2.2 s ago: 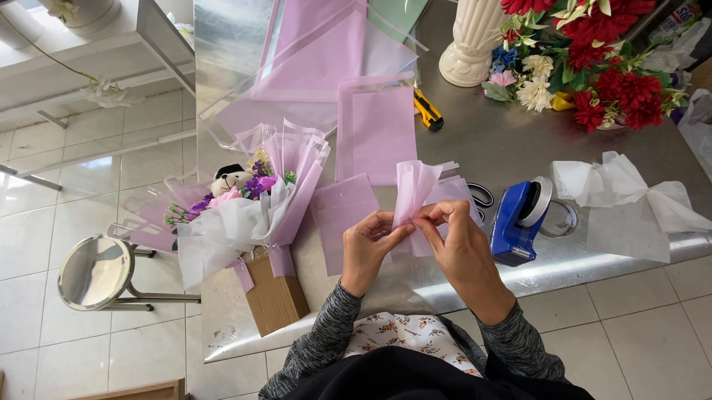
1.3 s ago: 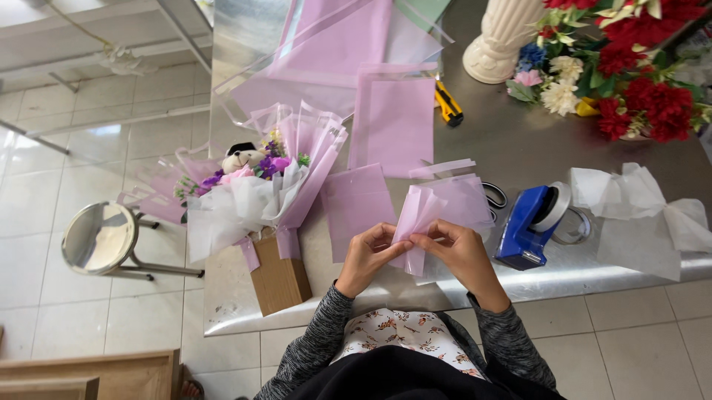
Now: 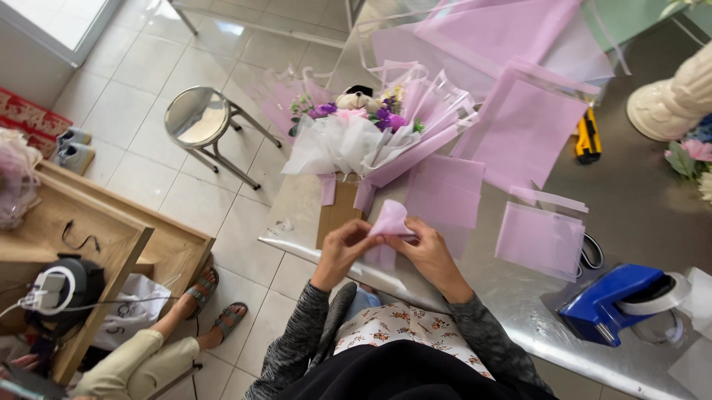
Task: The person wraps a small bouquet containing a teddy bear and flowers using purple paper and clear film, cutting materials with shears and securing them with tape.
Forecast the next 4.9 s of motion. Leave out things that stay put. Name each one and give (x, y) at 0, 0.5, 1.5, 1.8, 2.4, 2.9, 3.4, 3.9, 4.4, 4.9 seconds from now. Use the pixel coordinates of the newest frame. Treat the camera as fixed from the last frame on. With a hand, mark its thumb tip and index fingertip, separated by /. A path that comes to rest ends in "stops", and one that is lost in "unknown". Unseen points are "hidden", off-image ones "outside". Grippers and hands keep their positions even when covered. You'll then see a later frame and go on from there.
pleated pink wrapping paper piece: (388, 228) (373, 211) (394, 225) (400, 222) (444, 241) (485, 254) (401, 212) (389, 205) (389, 202) (399, 194)
teddy bear flower bouquet: (352, 150) (352, 150) (411, 169) stops
left hand: (383, 241)/(379, 234) (372, 223)/(364, 216) (380, 228)/(381, 223) (388, 222)/(392, 214) (403, 217)/(406, 199) (391, 215)/(391, 208) (400, 232)/(392, 219) (388, 210)/(385, 210) (388, 209)/(383, 210) (401, 214)/(400, 207)
right hand: (382, 239)/(387, 228) (366, 221)/(378, 211) (401, 236)/(400, 205) (402, 230)/(412, 222) (439, 249)/(450, 245) (475, 260)/(478, 252) (404, 216)/(413, 219) (395, 207)/(397, 201) (397, 205)/(401, 200) (411, 201)/(415, 198)

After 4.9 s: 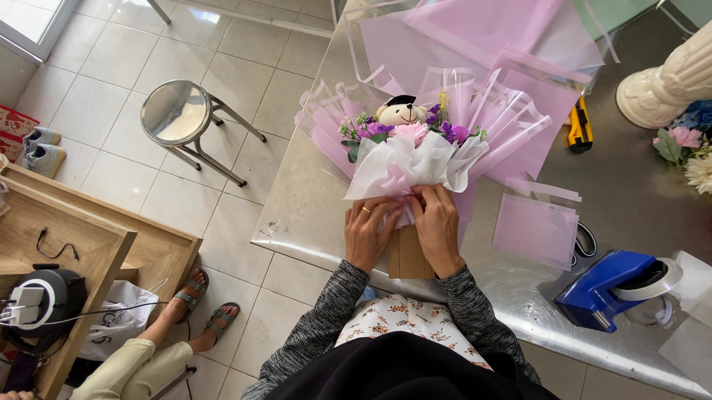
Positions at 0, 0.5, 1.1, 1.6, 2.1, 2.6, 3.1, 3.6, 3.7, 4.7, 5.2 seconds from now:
pleated pink wrapping paper piece: (396, 191) (399, 186) (401, 182) (403, 185) (402, 181) (378, 194) (373, 195) (388, 191) (392, 190) (394, 179) (384, 182)
right hand: (408, 197)/(412, 194) (410, 193)/(416, 187) (410, 187)/(417, 183) (414, 205)/(409, 202) (407, 200)/(405, 191) (371, 181)/(370, 166) (362, 174)/(363, 151) (364, 151)/(364, 155) (357, 143)/(357, 140) (405, 205)/(402, 196) (505, 253)/(503, 241)

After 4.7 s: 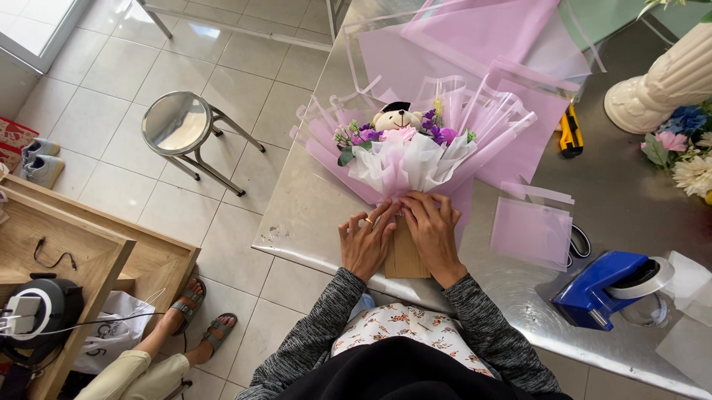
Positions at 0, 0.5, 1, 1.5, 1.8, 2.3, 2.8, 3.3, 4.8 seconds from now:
left hand: (393, 224)/(398, 204) (392, 219)/(398, 208) (392, 215)/(393, 202) (395, 216)/(398, 202) (396, 216)/(400, 203) (394, 222)/(398, 210) (392, 220)/(397, 205) (393, 219)/(400, 200) (401, 210)/(401, 195)
right hand: (404, 208)/(400, 199) (502, 252)/(499, 240) (602, 313)/(599, 307) (586, 326)/(578, 326) (580, 325)/(577, 327) (480, 261)/(477, 241) (405, 199)/(412, 183) (404, 199)/(411, 181) (412, 202)/(419, 198)

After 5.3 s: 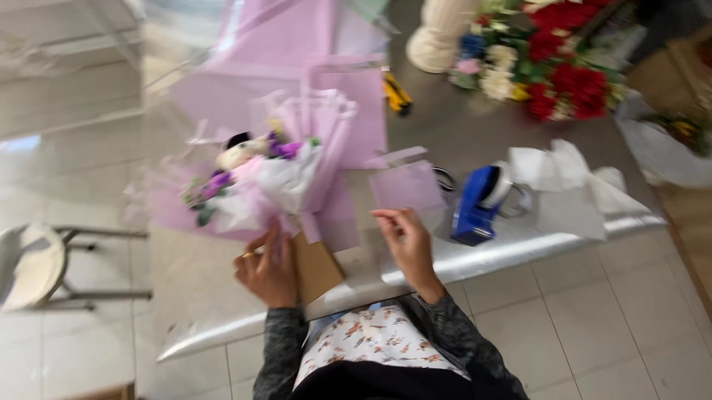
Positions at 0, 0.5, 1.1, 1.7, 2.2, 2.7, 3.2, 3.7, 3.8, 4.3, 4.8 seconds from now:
pleated pink wrapping paper piece: (261, 211) (286, 211) (286, 206) (267, 212) (211, 254) (203, 261) (201, 252) (212, 246) (212, 246) (216, 242) (216, 233)
left hand: (283, 237)/(276, 226) (281, 233)/(268, 223) (282, 234)/(270, 223) (283, 238)/(270, 230) (285, 243)/(257, 242) (265, 251)/(229, 249) (273, 248)/(241, 245) (259, 239)/(257, 243) (260, 236)/(258, 243) (256, 241)/(258, 244) (259, 235)/(261, 244)
right hand: (381, 221)/(375, 214) (487, 225)/(480, 225) (483, 243)/(471, 247) (446, 253)/(440, 246) (274, 243)/(256, 224) (265, 235)/(250, 224) (271, 233)/(252, 222) (272, 227)/(251, 214) (273, 226)/(253, 216) stops

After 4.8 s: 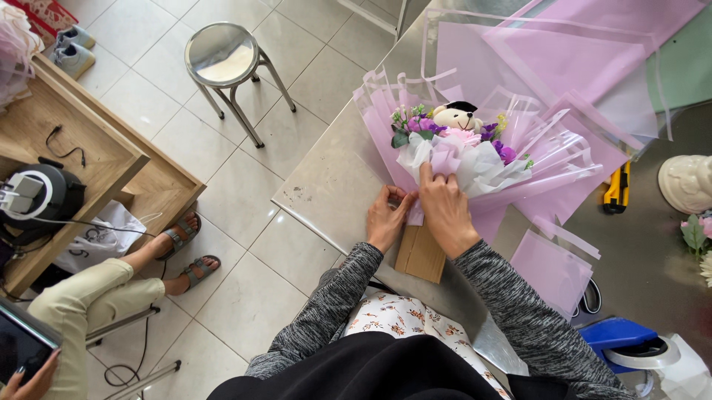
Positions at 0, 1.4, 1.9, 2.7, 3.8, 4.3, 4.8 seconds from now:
pleated pink wrapping paper piece: (434, 169) (449, 181) (442, 187) stops
small pink wrapping paper sheet: (553, 272) (553, 272) (547, 274) (497, 236) (524, 274) (534, 258) (537, 258)
left hand: (414, 190)/(403, 196) (422, 212)/(438, 206) (479, 284)/(463, 272) (459, 252)/(434, 251) (518, 263)/(510, 269) (512, 244)/(502, 242) (533, 279)/(528, 269)
right hand: (426, 198)/(427, 175) (538, 256)/(557, 249) (555, 280)/(620, 279) (506, 237)/(530, 235) (547, 298)/(553, 292) (561, 283)/(567, 292) (540, 278)/(543, 277)

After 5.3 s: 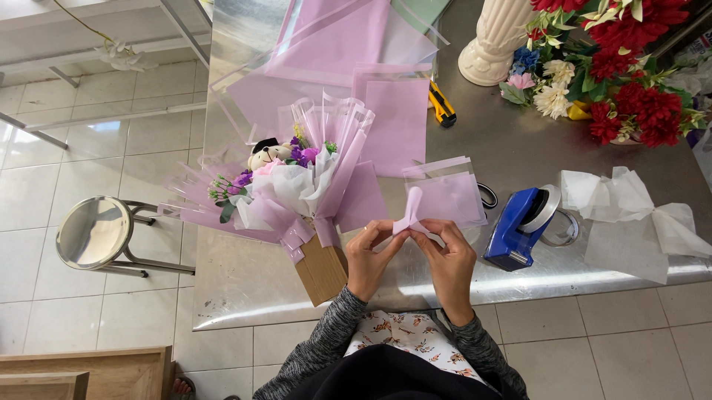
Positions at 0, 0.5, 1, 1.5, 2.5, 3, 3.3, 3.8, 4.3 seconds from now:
small pink wrapping paper sheet: (409, 218) (409, 227) (403, 225) (398, 231) (414, 225) (417, 229) (428, 238) (425, 240) (422, 236)
left hand: (408, 234)/(401, 229) (402, 243)/(396, 239) (399, 239)/(384, 220) (398, 242)/(376, 206) (405, 236)/(401, 235) (411, 241)/(410, 241) (427, 257)/(418, 257) (431, 254)/(423, 261) (429, 248)/(423, 253)
right hand: (412, 233)/(417, 227) (407, 249)/(411, 243) (403, 242)/(412, 232) (401, 244)/(416, 221) (409, 234)/(414, 245) (414, 241)/(419, 247) (422, 247)/(428, 252) (522, 258)/(531, 256) (523, 264)/(522, 269)

